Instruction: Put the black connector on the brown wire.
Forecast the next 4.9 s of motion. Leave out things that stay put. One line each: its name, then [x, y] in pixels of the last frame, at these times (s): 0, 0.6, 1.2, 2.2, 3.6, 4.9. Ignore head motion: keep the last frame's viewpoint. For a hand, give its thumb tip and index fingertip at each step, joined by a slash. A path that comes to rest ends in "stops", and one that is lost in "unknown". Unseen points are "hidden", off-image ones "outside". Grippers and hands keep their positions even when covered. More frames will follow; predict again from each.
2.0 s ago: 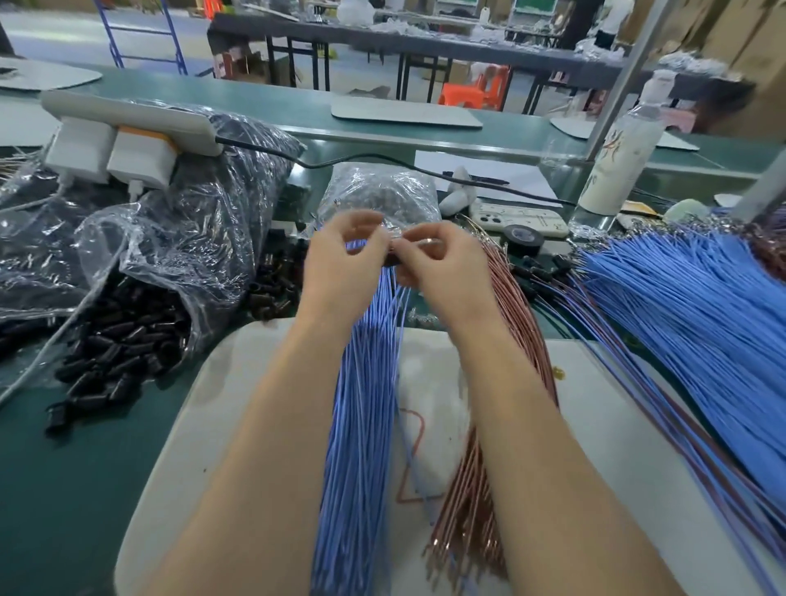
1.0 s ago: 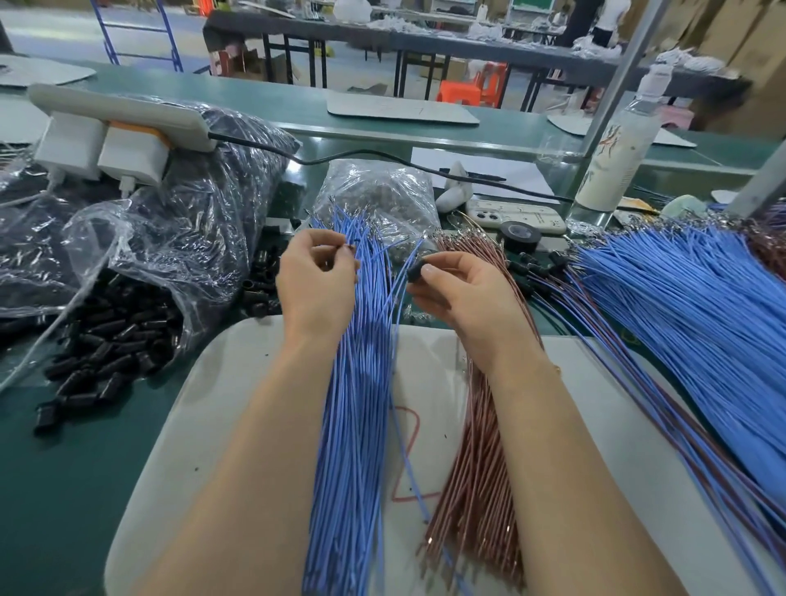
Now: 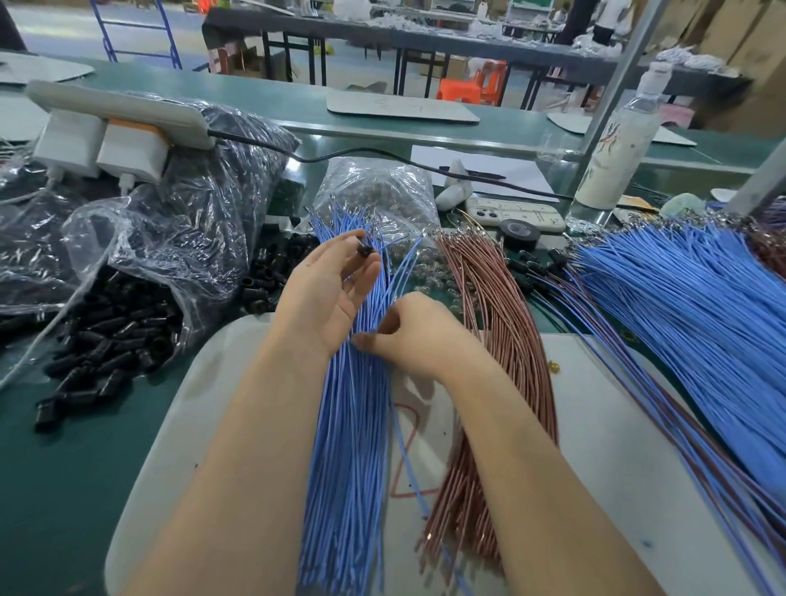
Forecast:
small black connector: [364, 249] [360, 243] [364, 245] [445, 293] [401, 268] hidden
single blue wire: hidden hidden hidden [497, 254] [518, 218] [512, 227]
left hand: [356, 241]/[366, 237] [355, 236]/[356, 239] [361, 237]/[363, 238] [446, 297]/[448, 291] [399, 279]/[415, 261] [430, 265]/[441, 255]
right hand: [350, 336]/[388, 350] [348, 331]/[381, 346] [347, 330]/[370, 348] [532, 235]/[537, 235] [484, 221]/[479, 233] [433, 233]/[407, 226]

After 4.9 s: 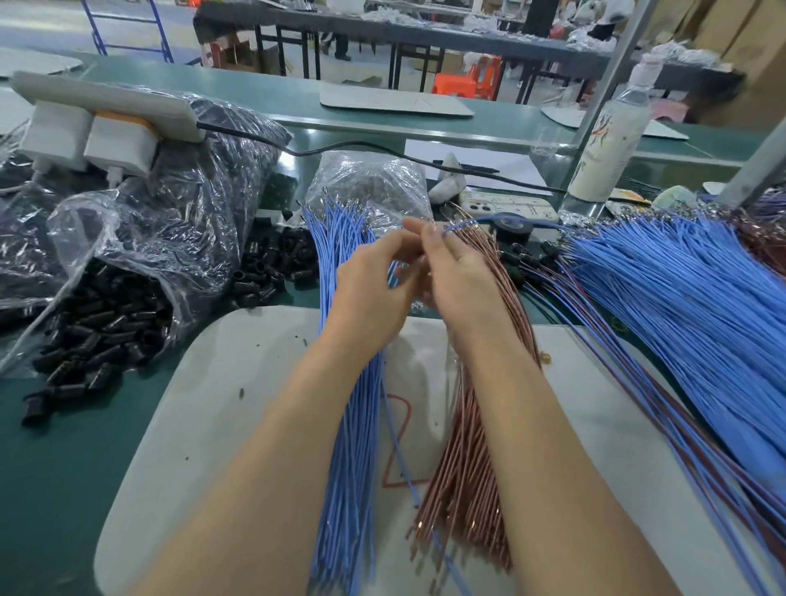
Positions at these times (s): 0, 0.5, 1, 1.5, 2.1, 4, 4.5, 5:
small black connector: hidden [360, 232] [400, 237] [397, 234] [391, 230] hidden [401, 237] [397, 239]
single blue wire: [504, 217] [302, 366] [390, 408] [400, 410] [405, 406] [409, 411] stops
left hand: [422, 256]/[433, 246] [360, 225]/[372, 235] [402, 242]/[406, 242] [396, 238]/[402, 242] [393, 235]/[397, 236] unknown

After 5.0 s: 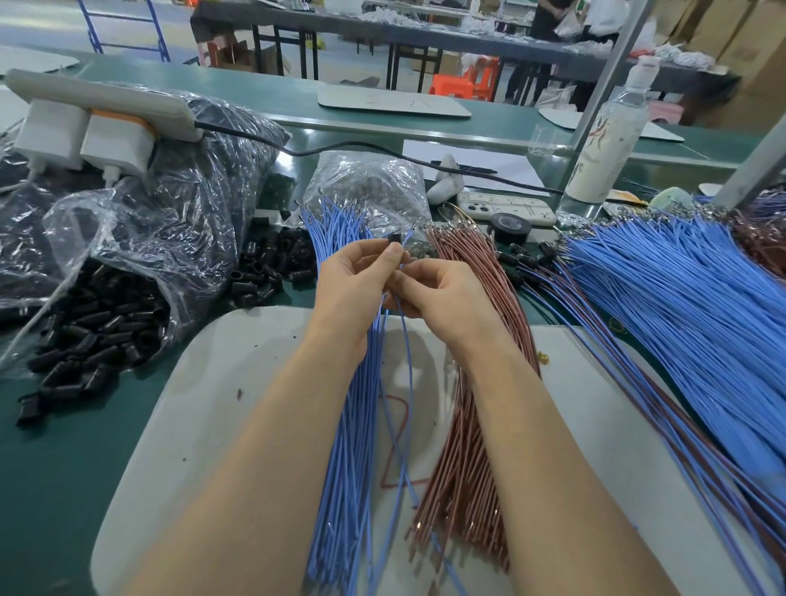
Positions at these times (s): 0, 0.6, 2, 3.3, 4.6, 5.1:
small black connector: [394, 240] [375, 231] [412, 250] [421, 258] [390, 225] [370, 230]
single blue wire: [410, 412] [397, 408] [397, 408] [381, 423] [387, 395] [363, 310]
single brown wire: hidden hidden [530, 198] [526, 193] hidden [325, 356]
left hand: [394, 244]/[395, 246] [380, 238]/[384, 241] [412, 258]/[415, 242] [423, 262]/[426, 252] [389, 226]/[404, 235] [369, 227]/[386, 236]
right hand: [393, 274]/[389, 284] [438, 303]/[458, 295] [499, 215]/[487, 203] [464, 216]/[456, 225] [376, 243]/[396, 263] unknown

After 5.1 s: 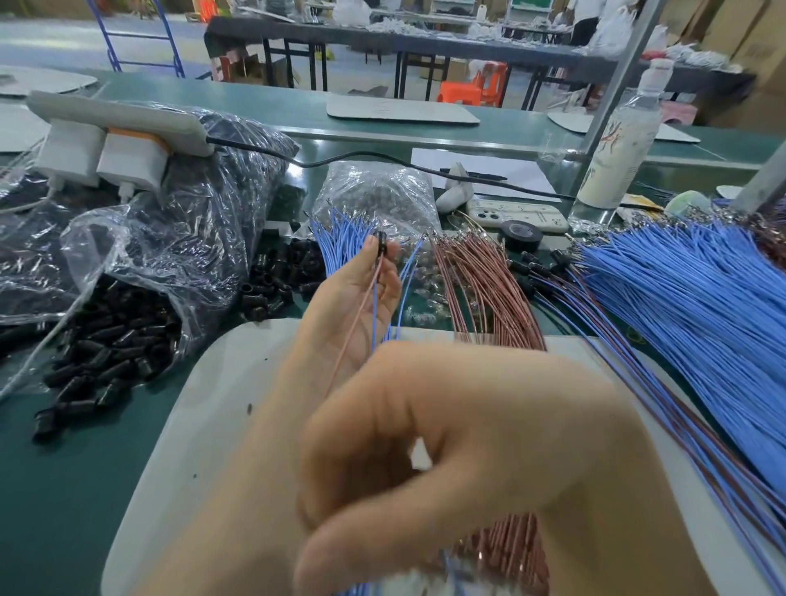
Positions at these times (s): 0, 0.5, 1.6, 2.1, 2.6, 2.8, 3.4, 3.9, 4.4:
small black connector: [381, 242] [394, 241] [414, 243] [408, 243] [419, 256] [403, 239] [382, 228] [423, 244] [449, 251]
single blue wire: [375, 322] [392, 402] [399, 409] [394, 407] [403, 413] [405, 409] [405, 407] [405, 410] [408, 413]
single brown wire: [336, 369] [401, 396] [404, 415] [394, 432] [401, 444] [403, 447] [407, 433] [405, 436] [406, 445]
left hand: [380, 238]/[396, 247] [402, 251]/[409, 255] [411, 251]/[415, 241] [406, 254]/[413, 237] [415, 269]/[430, 248] [403, 257]/[414, 234] [382, 239]/[388, 220] [424, 254]/[420, 244] [425, 265]/[440, 258]

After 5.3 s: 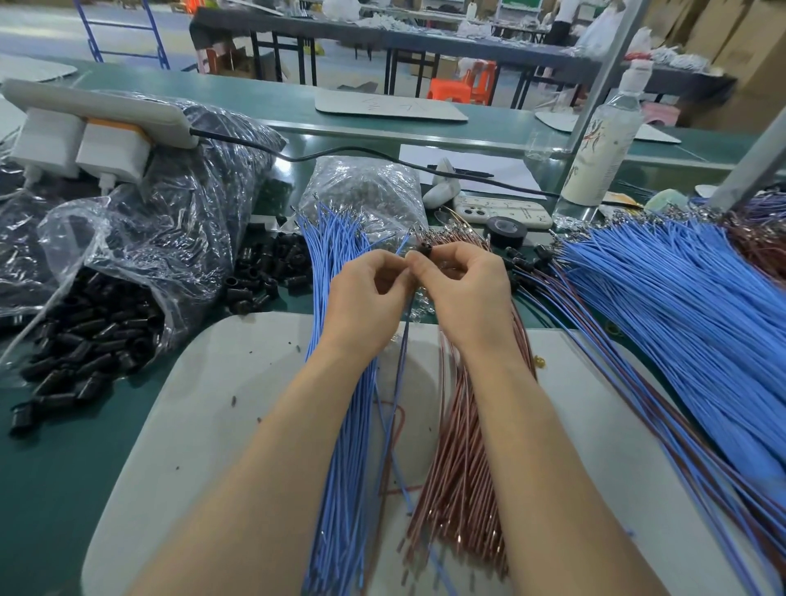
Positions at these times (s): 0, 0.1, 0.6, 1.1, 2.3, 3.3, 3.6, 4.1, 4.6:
small black connector: [425, 251] [426, 250] [427, 250] [428, 250] [424, 265] [417, 266] [417, 265] [418, 265] [429, 267]
single brown wire: [394, 424] [395, 424] [396, 426] [398, 428] [409, 424] [413, 425] [412, 425] [417, 427] [398, 428]
left hand: [411, 268]/[414, 272] [414, 267]/[415, 274] [407, 272]/[417, 275] [406, 274]/[413, 283] [426, 278]/[429, 264] [419, 278]/[423, 264] [417, 276]/[425, 263] [416, 276]/[433, 262] [432, 272]/[435, 267]
right hand: [407, 248]/[419, 256] [407, 246]/[418, 255] [409, 248]/[418, 258] [410, 251]/[419, 259] [428, 281]/[414, 275] [429, 247]/[431, 244] [432, 249]/[422, 236] [435, 253]/[424, 245] [442, 249]/[435, 238]

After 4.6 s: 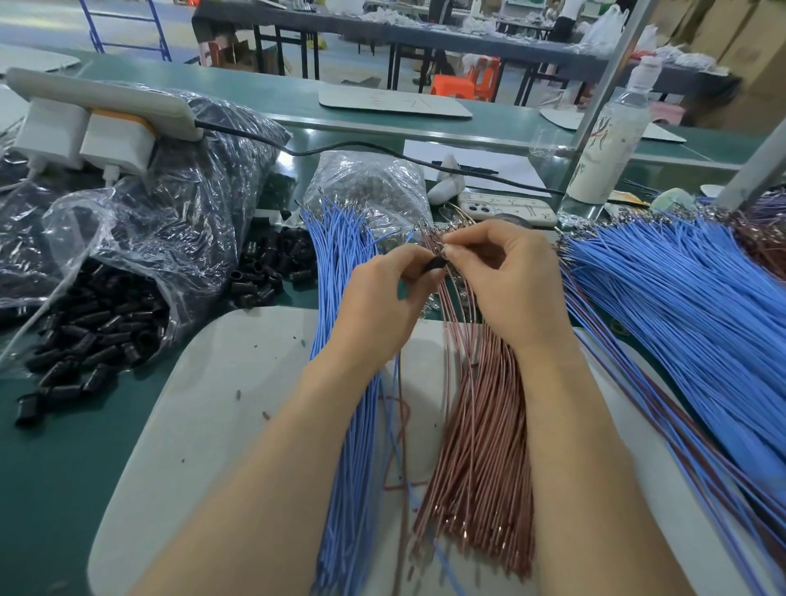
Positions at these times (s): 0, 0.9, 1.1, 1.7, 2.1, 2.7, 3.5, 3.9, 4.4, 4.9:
small black connector: [435, 263] [445, 252] [447, 250] [424, 269] [427, 267] [422, 263] [442, 268] [438, 273] [434, 274] [413, 201]
single blue wire: [393, 412] [377, 422] [380, 411] [388, 404] [381, 408] [385, 409] [377, 425] [371, 427] [371, 426] [379, 382]
single brown wire: [403, 424] [380, 435] [379, 435] [378, 434] [384, 420] [380, 427] [381, 438] [366, 446] [373, 438] [376, 413]
left hand: [439, 268]/[441, 264] [438, 269]/[432, 256] [437, 275]/[437, 265] [418, 280]/[418, 281] [420, 271]/[419, 276] [417, 270]/[414, 272] [438, 279]/[448, 275] [436, 279]/[443, 282] [432, 283]/[437, 284] [416, 210]/[423, 204]
right hand: [449, 245]/[443, 235] [429, 249]/[434, 253] [427, 244]/[446, 256] [419, 282]/[430, 271] [455, 247]/[456, 232] [445, 254]/[443, 252] [454, 262]/[452, 252] [443, 270]/[440, 264] [439, 262]/[442, 265] [429, 221]/[388, 237]

